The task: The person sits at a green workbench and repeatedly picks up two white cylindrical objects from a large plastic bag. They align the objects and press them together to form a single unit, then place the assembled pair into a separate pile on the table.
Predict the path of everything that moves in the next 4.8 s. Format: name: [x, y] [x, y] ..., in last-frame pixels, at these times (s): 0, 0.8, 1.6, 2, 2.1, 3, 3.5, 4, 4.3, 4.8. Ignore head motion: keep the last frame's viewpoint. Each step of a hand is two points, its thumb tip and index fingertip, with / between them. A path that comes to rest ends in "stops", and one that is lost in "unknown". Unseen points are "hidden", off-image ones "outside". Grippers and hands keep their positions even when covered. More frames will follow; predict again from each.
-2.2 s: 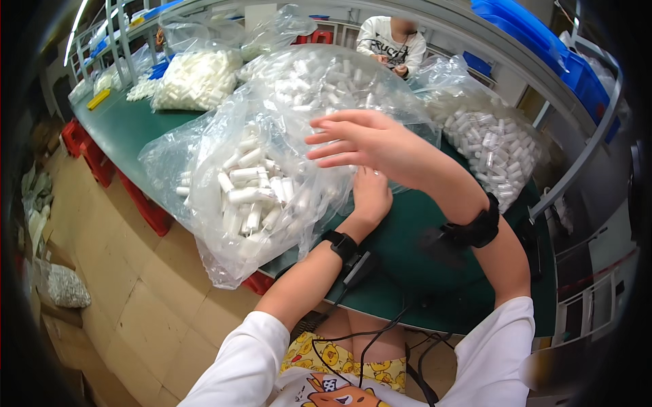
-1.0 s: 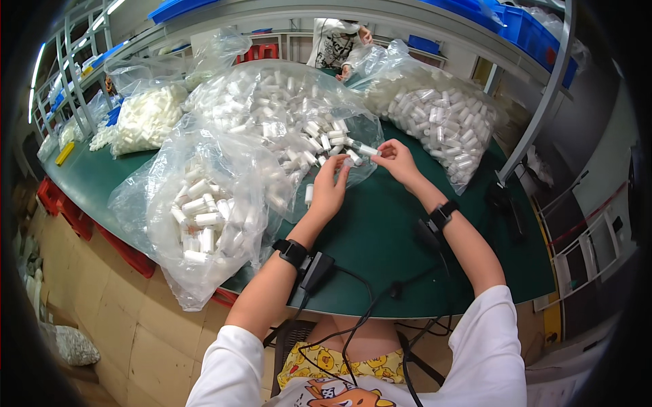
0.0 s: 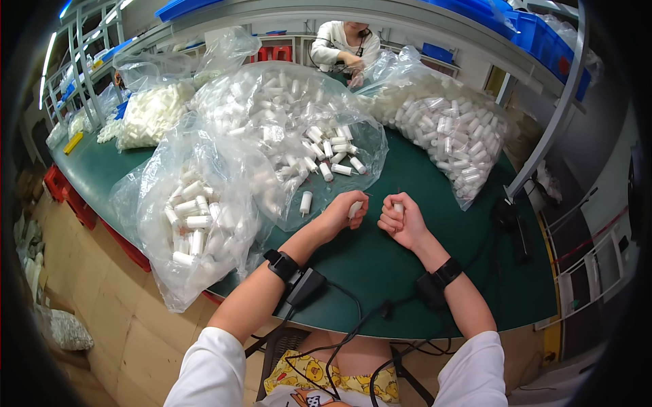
white plastic cylinder: [398, 209] [392, 209] [396, 209] [399, 210] [400, 208] [400, 210] [385, 205] [242, 169] hidden hidden
white plastic cylinder: [354, 209] hidden [361, 206] [361, 207] [362, 209] [360, 205] [369, 208] [243, 198] hidden hidden
left hand: [367, 195]/[362, 208] [360, 190]/[356, 201] [359, 189]/[376, 197] [364, 191]/[374, 200] [370, 191]/[372, 200] [358, 177]/[368, 207] [356, 177]/[373, 195] [353, 178]/[346, 168] [328, 189]/[323, 175] [327, 196]/[320, 186]
right hand: [393, 196]/[393, 205] [394, 193]/[382, 197] [392, 199]/[392, 210] [395, 196]/[391, 208] [399, 189]/[391, 206] [410, 181]/[390, 207] [376, 202]/[370, 201] [223, 177]/[236, 180] [228, 111]/[235, 131] [349, 175]/[351, 165]

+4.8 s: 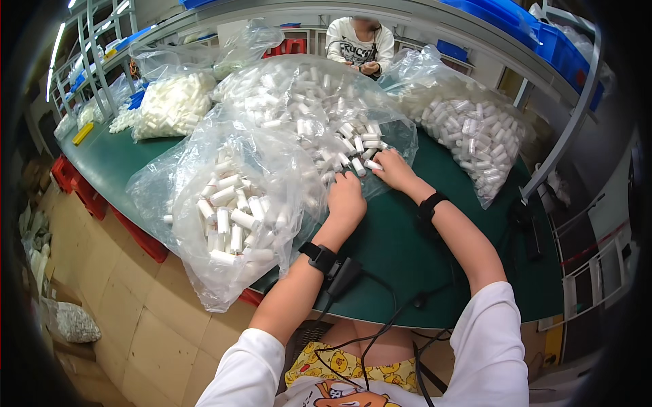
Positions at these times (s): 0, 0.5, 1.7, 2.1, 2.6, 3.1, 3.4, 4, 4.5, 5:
white plastic cylinder: [373, 165] [416, 200] [422, 203] [424, 207] [425, 206] [418, 203] [419, 207] [418, 201] [393, 179] hidden
white plastic cylinder: hidden [400, 185] [401, 193] [398, 195] [395, 198] [401, 195] [401, 202] [399, 203] [377, 179] hidden
left hand: [357, 191]/[349, 180] [396, 179]/[403, 178] [405, 192]/[397, 190] [399, 188]/[391, 200] [394, 185]/[391, 197] [391, 179]/[405, 186] [399, 188]/[405, 198] [398, 183]/[395, 189] [388, 190]/[379, 187] [381, 182]/[369, 175]
right hand: [376, 170]/[378, 161] [417, 191]/[408, 195] [414, 198]/[413, 196] [419, 195]/[420, 211] [428, 189]/[421, 203] [423, 191]/[405, 192] [423, 193]/[408, 200] [411, 202]/[404, 204] [392, 172]/[383, 179] [232, 152]/[231, 170]

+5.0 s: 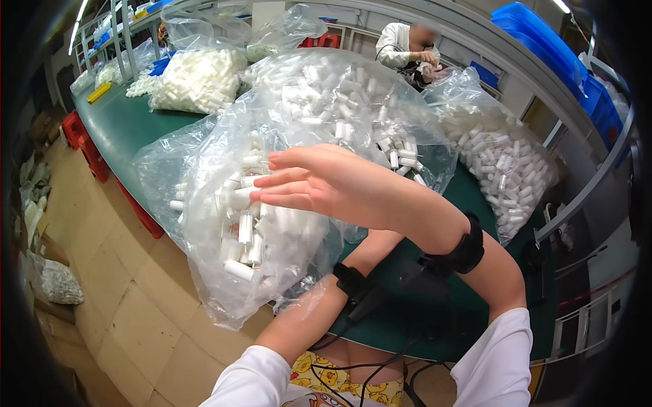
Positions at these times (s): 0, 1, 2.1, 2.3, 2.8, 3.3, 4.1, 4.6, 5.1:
white plastic cylinder: [419, 180] [424, 183] [434, 229] [433, 230] [435, 227] [437, 223] [443, 231] [445, 240] [439, 237]
white plastic cylinder: hidden hidden hidden hidden [422, 221] [420, 218] [406, 217] [403, 214] [400, 210]
left hand: [417, 207]/[407, 197] [388, 213]/[390, 190] [423, 213]/[423, 211] [426, 210]/[427, 208] [414, 199]/[415, 196] [421, 211]/[419, 211] [414, 204]/[412, 217] [413, 212]/[414, 206] [412, 197]/[404, 204]
right hand: [279, 153]/[268, 170] [419, 189]/[423, 179] [438, 225]/[425, 215] [438, 226]/[424, 214] [440, 223]/[427, 220] [443, 221]/[431, 216] [445, 229]/[437, 231] [438, 227]/[445, 243] [439, 220]/[436, 232]

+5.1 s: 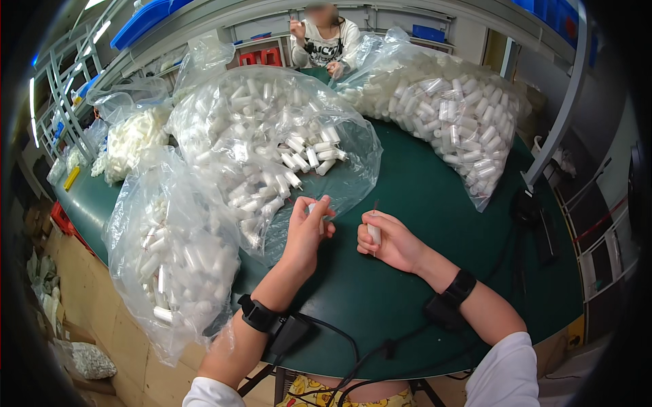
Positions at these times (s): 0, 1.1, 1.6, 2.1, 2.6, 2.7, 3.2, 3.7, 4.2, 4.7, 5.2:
white plastic cylinder: [374, 232] [382, 233] [384, 233] [374, 223] [371, 226] [377, 226] [381, 234] [373, 229] [378, 218] [337, 193] [323, 174]
white plastic cylinder: [317, 215] hidden hidden [322, 215] [329, 225] [329, 227] [331, 216] [335, 225] [353, 209] [317, 192] [299, 183]
left hand: [324, 196]/[322, 206] [334, 215]/[343, 213] [337, 217]/[344, 215] [339, 207]/[334, 219] [332, 199]/[338, 214] [336, 205]/[339, 216] [339, 220]/[342, 213] [335, 207]/[346, 210] [352, 209]/[357, 195] [299, 171]/[344, 162] [287, 166]/[322, 155]
right hand: [369, 211]/[370, 225] [372, 222]/[372, 235] [371, 224]/[366, 236] [370, 210]/[367, 225] [370, 206]/[364, 225] [371, 209]/[374, 232] [370, 223]/[371, 237] [368, 211]/[362, 225] [373, 212]/[364, 206] [322, 188]/[324, 192] [306, 175]/[305, 177]

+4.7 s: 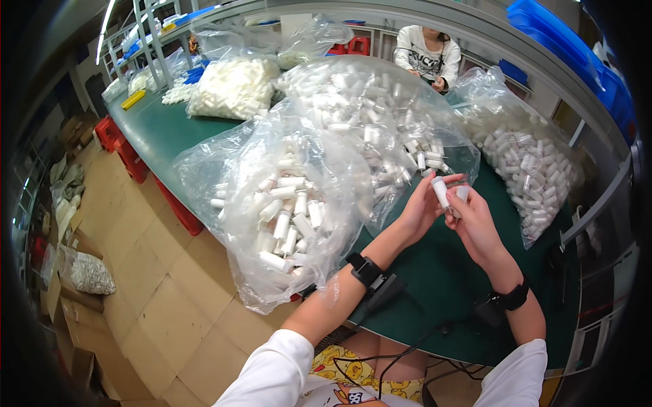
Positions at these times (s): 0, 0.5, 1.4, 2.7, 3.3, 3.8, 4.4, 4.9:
white plastic cylinder: [461, 198] [450, 181] hidden hidden hidden hidden hidden hidden
white plastic cylinder: [441, 192] [426, 180] hidden hidden hidden hidden hidden hidden
white plastic cylinder: hidden hidden hidden hidden [441, 185] [457, 211] [469, 230] [469, 232]
white plastic cylinder: hidden hidden hidden hidden [429, 194] [423, 197] [429, 212] [432, 217]
left hand: [432, 171]/[461, 176] [419, 163]/[450, 165] [412, 171]/[419, 174] [395, 197]/[384, 180] [426, 204]/[422, 180] [423, 192]/[426, 191] [435, 199]/[433, 213] [438, 201]/[438, 215]
right hand: [453, 192]/[449, 194] [438, 176]/[434, 177] [305, 155]/[313, 160] [398, 171]/[399, 170] [451, 178]/[440, 182] [462, 206]/[456, 203] [467, 215]/[468, 232] [466, 220]/[465, 232]

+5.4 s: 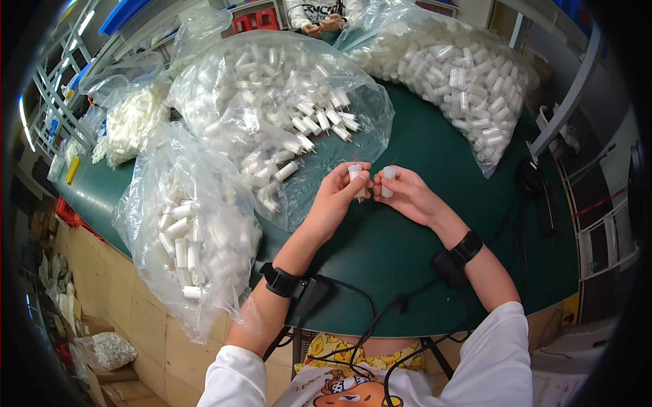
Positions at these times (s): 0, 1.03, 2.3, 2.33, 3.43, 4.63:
white plastic cylinder: [388, 181] hidden hidden hidden [332, 189] hidden
white plastic cylinder: [357, 181] hidden [351, 191] [351, 192] [251, 216] hidden
left hand: [363, 172]/[368, 165] [367, 195]/[373, 190] [367, 186]/[371, 189] [367, 185]/[371, 189] [255, 230]/[247, 199] [285, 289]/[288, 280]
right hand: [386, 176]/[380, 176] [382, 178]/[403, 199] [382, 185]/[402, 198] [381, 185]/[402, 198] [340, 193]/[325, 183] [343, 194]/[344, 192]

